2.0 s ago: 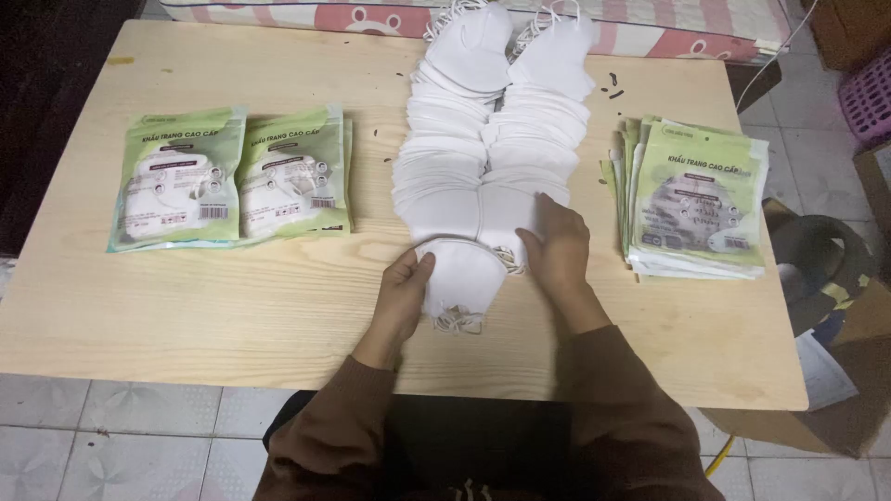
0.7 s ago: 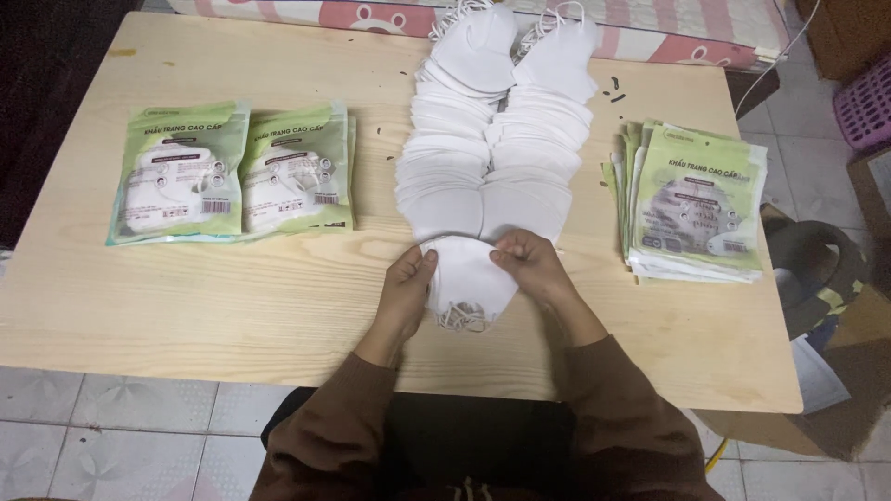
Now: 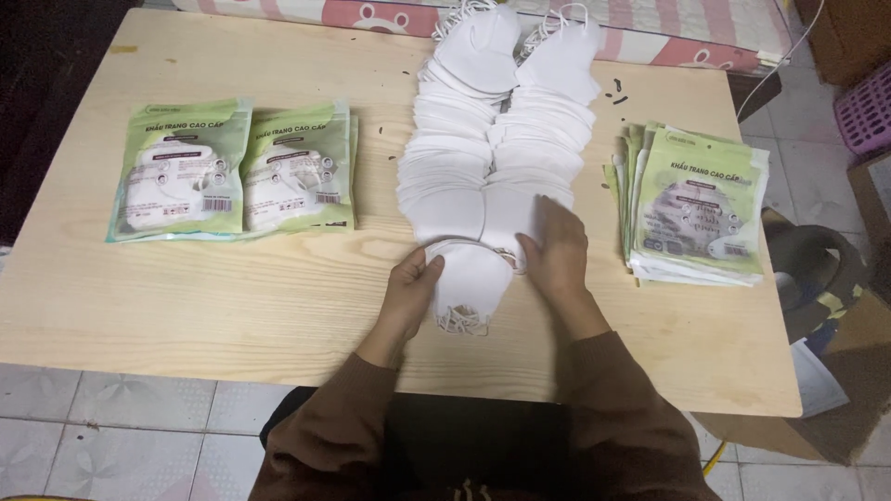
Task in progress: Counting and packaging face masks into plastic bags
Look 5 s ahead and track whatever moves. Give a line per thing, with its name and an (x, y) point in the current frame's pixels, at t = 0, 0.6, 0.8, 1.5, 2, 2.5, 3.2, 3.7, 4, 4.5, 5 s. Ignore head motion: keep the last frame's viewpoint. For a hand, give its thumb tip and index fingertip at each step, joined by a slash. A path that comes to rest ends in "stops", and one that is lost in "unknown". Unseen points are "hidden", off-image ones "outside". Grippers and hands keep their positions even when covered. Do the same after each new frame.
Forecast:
white face mask: (515, 218) (511, 245) (479, 277) hidden hidden hidden hidden hidden hidden hidden hidden
white face mask: hidden hidden hidden (515, 216) (512, 224) (494, 268) hidden hidden hidden hidden hidden
white face mask: hidden hidden hidden hidden hidden hidden hidden (514, 220) (529, 224) (480, 271) hidden
left hand: (441, 258)/(447, 245) (432, 258)/(437, 250) (437, 255)/(442, 244) (433, 264)/(435, 253) (439, 260)/(440, 250) (437, 254)/(442, 247) (444, 259)/(444, 243) (444, 270)/(423, 227) (446, 271)/(453, 257) (434, 246)/(446, 250) (447, 258)/(450, 258)
right hand: (521, 235)/(542, 199) (537, 224)/(541, 211) (503, 252)/(505, 244) (521, 224)/(537, 203) (541, 219)/(545, 214) (508, 244)/(512, 237) (501, 238)/(510, 227) (534, 225)/(547, 210) (551, 217)/(559, 208) (493, 247)/(500, 242) (516, 229)/(518, 223)

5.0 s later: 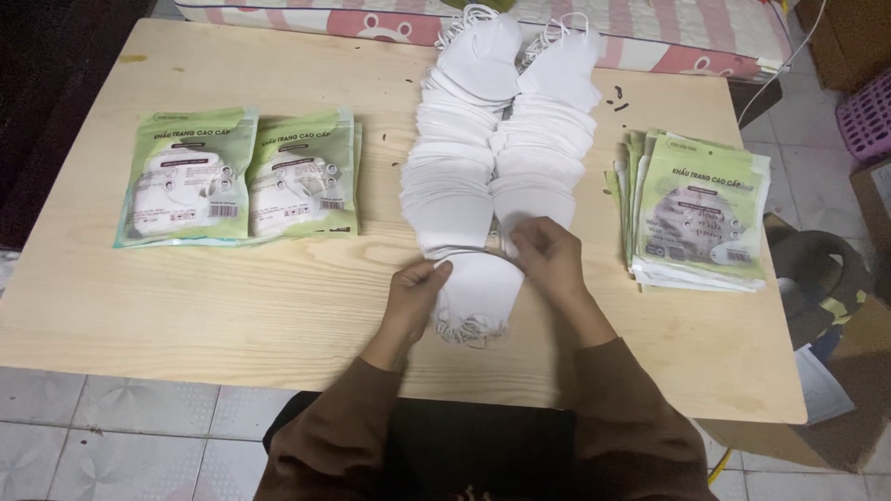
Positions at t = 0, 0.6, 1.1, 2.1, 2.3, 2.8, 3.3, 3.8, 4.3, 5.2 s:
white face mask: hidden (449, 222) (496, 207) (485, 290) hidden hidden hidden hidden hidden hidden
white face mask: hidden hidden hidden hidden hidden hidden hidden hidden (521, 220) (545, 243)
left hand: (450, 264)/(453, 264) (451, 268)/(456, 276) (447, 265)/(455, 272) (443, 270)/(450, 272) (452, 271)/(462, 268) (456, 277)/(461, 267) (451, 268)/(462, 264) (466, 270)/(483, 263) (455, 272)/(466, 260) (451, 271)/(459, 261)
right hand: (518, 235)/(520, 229) (466, 222)/(472, 202) (521, 207)/(529, 193) (500, 276)/(497, 252) (477, 289)/(479, 258) (459, 296)/(460, 265) (494, 274)/(492, 266) (488, 275)/(490, 264) (534, 218)/(545, 191) (580, 222)/(588, 207)

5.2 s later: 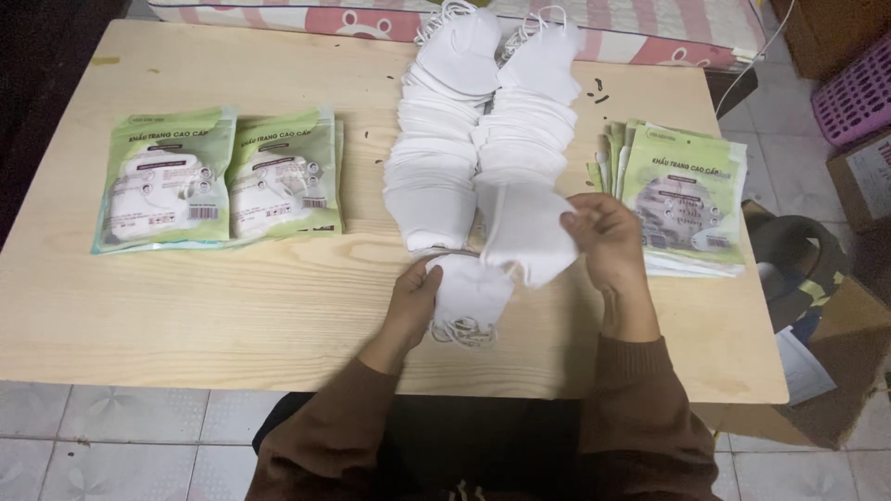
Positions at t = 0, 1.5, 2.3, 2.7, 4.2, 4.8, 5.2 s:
white face mask: hidden hidden (507, 211) (508, 216) (473, 285) hidden hidden
right hand: (562, 214)/(570, 198) (514, 245)/(513, 237) (514, 217)/(512, 204) (526, 212)/(532, 192) (493, 267)/(499, 261) (520, 216)/(539, 186) (534, 211)/(545, 199)

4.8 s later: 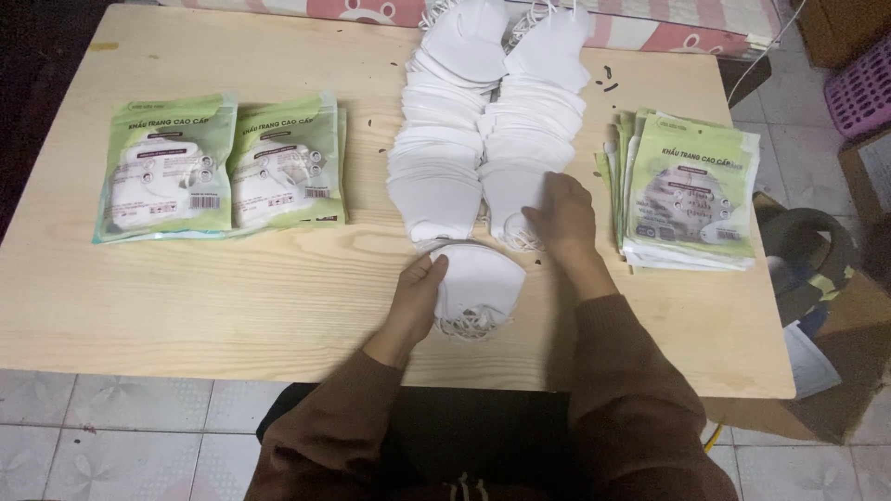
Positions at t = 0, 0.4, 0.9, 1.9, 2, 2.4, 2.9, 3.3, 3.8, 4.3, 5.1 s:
white face mask: (514, 206) (512, 208) (520, 208) (502, 264) (498, 265) (491, 269) (507, 258) (488, 282) hidden hidden hidden
white face mask: hidden hidden hidden hidden hidden hidden hidden hidden (518, 201) (518, 208) (501, 259)
left hand: (444, 257)/(452, 249) (444, 257)/(451, 250) (444, 256)/(451, 249) (443, 255)/(453, 248) (442, 255)/(450, 246) (437, 253)/(451, 247) (443, 256)/(451, 248) (442, 253)/(458, 249) (457, 270)/(450, 239) (461, 275)/(471, 263) (439, 250)/(463, 256)
right hand: (525, 209)/(546, 178) (539, 204)/(552, 191) (556, 194)/(559, 187) (530, 249)/(531, 237) (527, 253)/(528, 239) (519, 257)/(521, 245) (537, 239)/(539, 231) (512, 259)/(512, 254) (542, 210)/(554, 189) (553, 206)/(556, 200) (535, 236)/(541, 228)

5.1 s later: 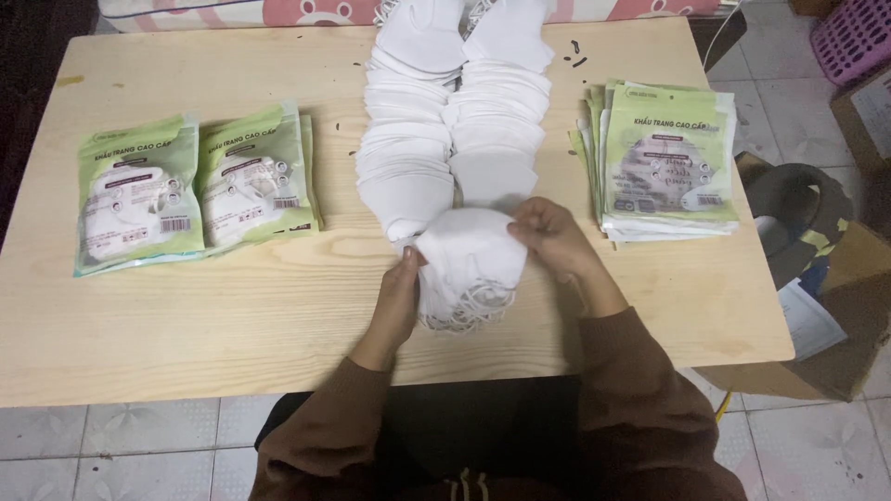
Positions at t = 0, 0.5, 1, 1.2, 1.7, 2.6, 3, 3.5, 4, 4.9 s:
stack of white face masks: (462, 292) (463, 291) (464, 288) (464, 292) (465, 284) (467, 279) (463, 290) (472, 277) (471, 278) (469, 290)
white face mask: (473, 250) (482, 255) (471, 269) (478, 256) (466, 272) hidden hidden hidden hidden hidden
white face mask: hidden hidden hidden hidden (495, 181) (510, 182) (476, 250) hidden hidden hidden
white face mask: hidden hidden hidden hidden hidden hidden hidden (490, 182) (487, 184) (480, 263)
left hand: (409, 248)/(436, 252) (425, 258)/(438, 256) (423, 255)/(439, 254) (423, 255)/(439, 253) (429, 264)/(437, 260) (428, 263)/(437, 250) (417, 259)/(433, 264) (434, 262)/(442, 252) (436, 262)/(442, 248) (427, 253)/(443, 250)
right hand: (504, 224)/(510, 215) (513, 225)/(517, 215) (500, 238)/(502, 231) (517, 220)/(517, 211) (494, 239)/(494, 230) (548, 173)/(552, 170) (502, 223)/(506, 218) (513, 186)/(527, 174) (516, 174)/(526, 168) (513, 244)/(517, 239)

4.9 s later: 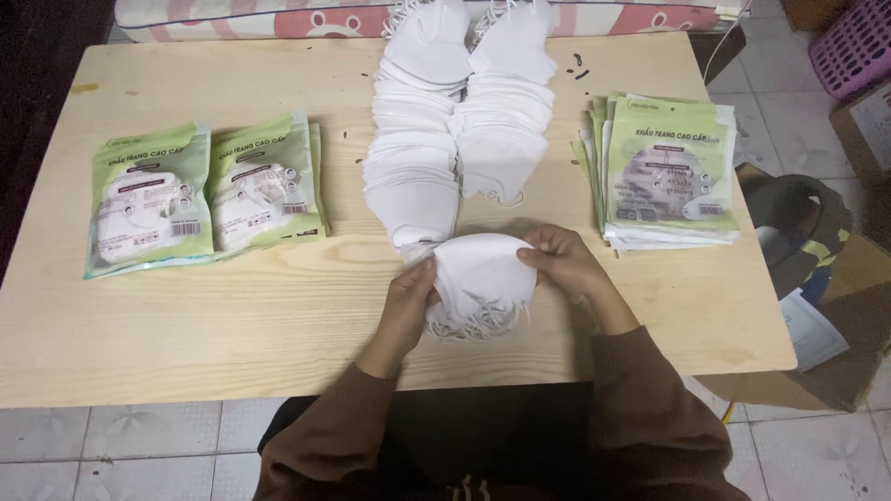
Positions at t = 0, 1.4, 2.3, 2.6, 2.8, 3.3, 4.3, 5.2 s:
stack of white face masks: (473, 296) (480, 299) (460, 303) (491, 262) (501, 212) (482, 208) stops
white face mask: (484, 270) (484, 273) (354, 222) (351, 228) (386, 238) (444, 274) (449, 286) (442, 274)
left hand: (432, 260)/(448, 257) (440, 274)/(445, 267) (330, 243)/(330, 236) (313, 245)/(312, 241) (337, 243)/(339, 241) (406, 254)/(416, 247) (415, 256)/(434, 259) (408, 255)/(422, 249)
right hand: (518, 251)/(521, 247) (513, 251)/(515, 248) (462, 301)/(469, 246) (500, 264)/(519, 221) (521, 215)/(542, 179) (511, 204)/(522, 181) (461, 255)/(463, 248) (512, 207)/(517, 198)

